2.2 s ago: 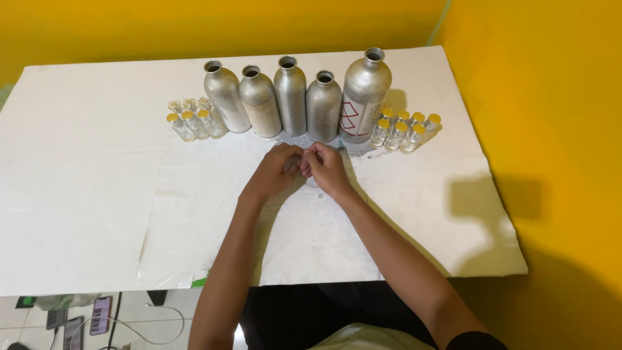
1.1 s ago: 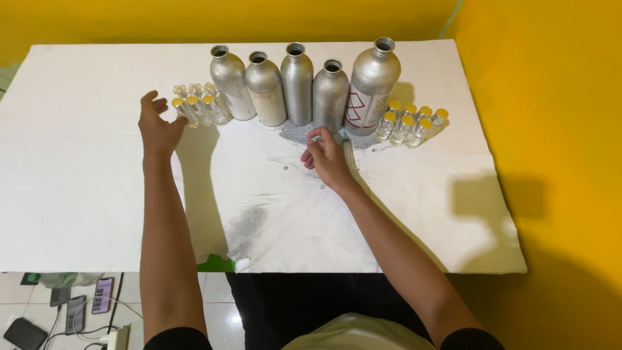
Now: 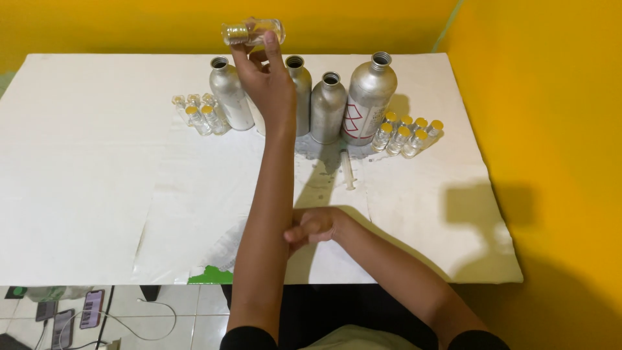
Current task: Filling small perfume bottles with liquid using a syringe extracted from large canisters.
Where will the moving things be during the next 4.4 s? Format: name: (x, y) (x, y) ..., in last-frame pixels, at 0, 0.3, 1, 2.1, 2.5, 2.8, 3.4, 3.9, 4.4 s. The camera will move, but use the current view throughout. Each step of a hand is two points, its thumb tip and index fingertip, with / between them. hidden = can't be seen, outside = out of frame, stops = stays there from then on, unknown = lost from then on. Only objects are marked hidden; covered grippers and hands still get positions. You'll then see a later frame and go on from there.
small clear glass perfume bottle: (265, 32) (295, 49) (309, 140) (309, 144) (314, 143) (314, 143) (314, 145) (291, 137) (297, 139)
gold perfume bottle cap: (235, 34) (269, 42) (304, 120) (295, 130) (235, 123) (233, 124) (246, 128) (257, 132) (257, 132)
left hand: (269, 35)/(256, 24) (301, 55)/(290, 45) (296, 131)/(307, 133) (301, 132)/(296, 114) (245, 111)/(232, 118) (238, 120)/(224, 117) (257, 126)/(259, 122) (297, 137)/(300, 134) (304, 137)/(306, 131)
right hand: (291, 238)/(263, 237) (282, 250)/(266, 225) (310, 147)/(311, 142) (308, 153)/(313, 137) (310, 151)/(317, 137) (311, 149)/(317, 138) (310, 152)/(314, 139) (347, 135)/(347, 123) (354, 177)/(342, 180)

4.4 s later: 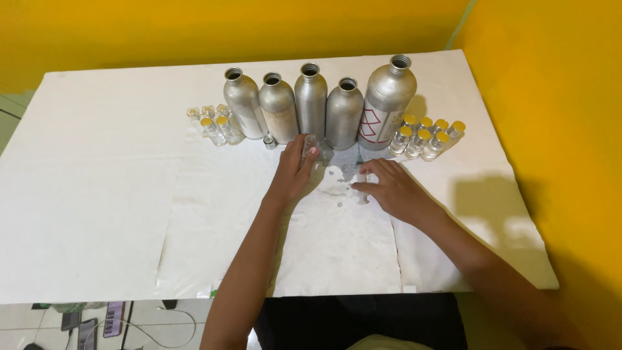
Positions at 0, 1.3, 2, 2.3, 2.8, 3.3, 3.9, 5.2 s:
plastic syringe with needle: (363, 183) (411, 33) (399, 38) (401, 39) (401, 36) (398, 38) (396, 41) (438, 11)
left hand: (317, 146)/(318, 140) (312, 148)/(312, 139) (312, 150)/(313, 145) (312, 149)/(314, 147) (312, 150)/(313, 147) (312, 150)/(313, 146) (311, 151)/(313, 146) (321, 160)/(309, 151)
right hand: (369, 185)/(357, 188) outside (405, 3)/(390, 17) (410, 7)/(390, 16) (409, 3)/(392, 18) outside/(385, 8) (408, 1)/(387, 14) outside

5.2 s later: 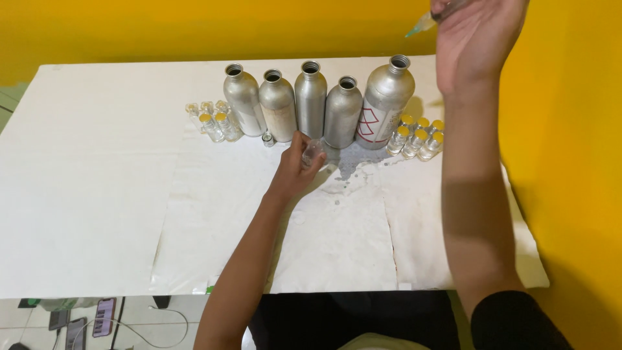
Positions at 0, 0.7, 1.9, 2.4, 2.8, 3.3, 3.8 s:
small clear glass perfume bottle: (311, 153) (316, 158) (323, 159) (323, 162) (325, 162) (316, 152) (315, 147)
plastic syringe with needle: (447, 11) (385, 135) (383, 137) (381, 138) (382, 137) (403, 125) (499, 26)
left hand: (323, 156)/(312, 147) (324, 165)/(323, 154) (335, 166)/(330, 150) (333, 163)/(334, 152) (334, 165)/(333, 153) (324, 154)/(325, 142) (325, 153)/(318, 137)
right hand: outside (432, 123)/(399, 141) (421, 124)/(394, 142) (418, 123)/(396, 142) (417, 123)/(396, 142) (451, 116)/(417, 129) (543, 24)/(502, 15)

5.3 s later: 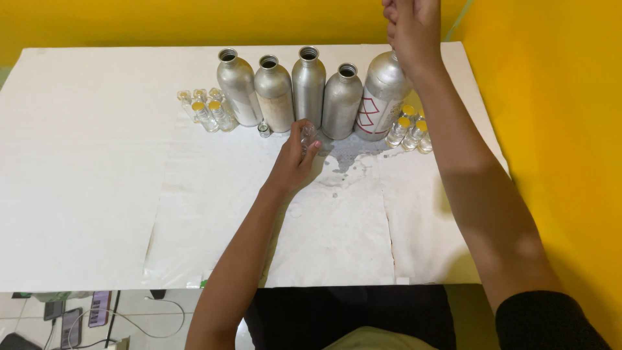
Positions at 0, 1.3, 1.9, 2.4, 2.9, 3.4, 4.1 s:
small clear glass perfume bottle: (307, 138) (310, 141) (309, 144) (312, 147) (309, 149) (314, 152) (321, 154)
plastic syringe with needle: (399, 24) (402, 26) (427, 24) (461, 22) (397, 121) (390, 132) (388, 132)
left hand: (318, 144)/(312, 126) (318, 147)/(314, 129) (320, 149)/(317, 129) (322, 152)/(320, 134) (321, 151)/(320, 135) (325, 155)/(326, 138) (331, 155)/(332, 141)
right hand: outside/(386, 5) outside/(391, 0) outside/(400, 4) outside (445, 109)/(411, 128) (434, 123)/(401, 140) (430, 120)/(404, 138)

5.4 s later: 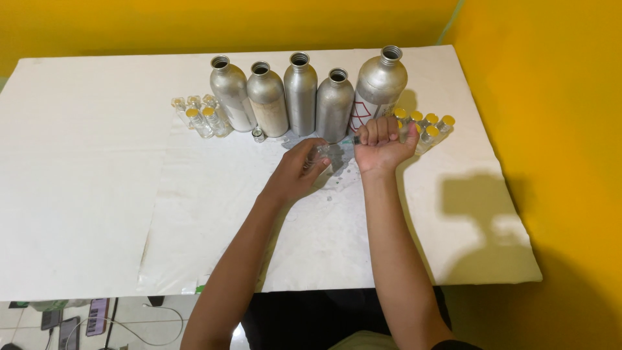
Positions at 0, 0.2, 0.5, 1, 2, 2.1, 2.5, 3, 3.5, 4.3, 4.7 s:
small clear glass perfume bottle: (317, 157) (312, 146) (299, 141) (304, 144) (304, 144) (305, 143) (305, 144) (306, 144) (306, 147) stops
plastic syringe with needle: (383, 134) (392, 124) (437, 86) (427, 16) (391, 33) (391, 33) (391, 34) (390, 34) (390, 35) hidden hidden
left hand: (328, 161)/(325, 147) (314, 147)/(323, 140) (294, 135)/(308, 129) (299, 139)/(313, 135) (299, 139)/(315, 135) (300, 139)/(315, 135) (299, 139)/(315, 136) (299, 139)/(314, 135) (300, 141)/(316, 139) stops
right hand: (419, 123)/(398, 139) (434, 118)/(409, 129) (475, 79)/(448, 83) outside outside/(376, 9) outside/(372, 13) outside/(372, 12) outside/(367, 7) outside/(377, 15) outside/(376, 4) (395, 1)/(384, 25)

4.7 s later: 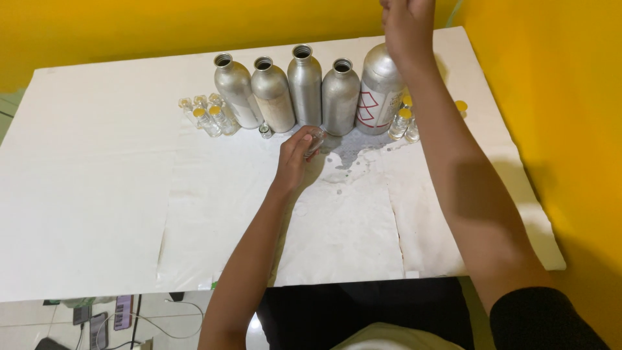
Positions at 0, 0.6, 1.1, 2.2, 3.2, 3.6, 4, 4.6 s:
small clear glass perfume bottle: (314, 143) (322, 148) (329, 157) (325, 152) (333, 158) (335, 156) (334, 155) (312, 136)
plastic syringe with needle: hidden (436, 33) (399, 92) (400, 124) (390, 131) (392, 131) (393, 131) (438, 80)
left hand: (309, 138)/(325, 135) (317, 139)/(332, 142) (324, 149)/(337, 156) (321, 145)/(335, 146) (341, 164)/(342, 150) (341, 162)/(342, 149) (344, 163)/(341, 149) (322, 140)/(320, 125)
right hand: outside/(387, 9) outside/(458, 7) (430, 76)/(409, 89) (447, 111)/(411, 129) (433, 111)/(408, 133) (432, 111)/(409, 132) (431, 112)/(410, 133) (478, 69)/(449, 71)

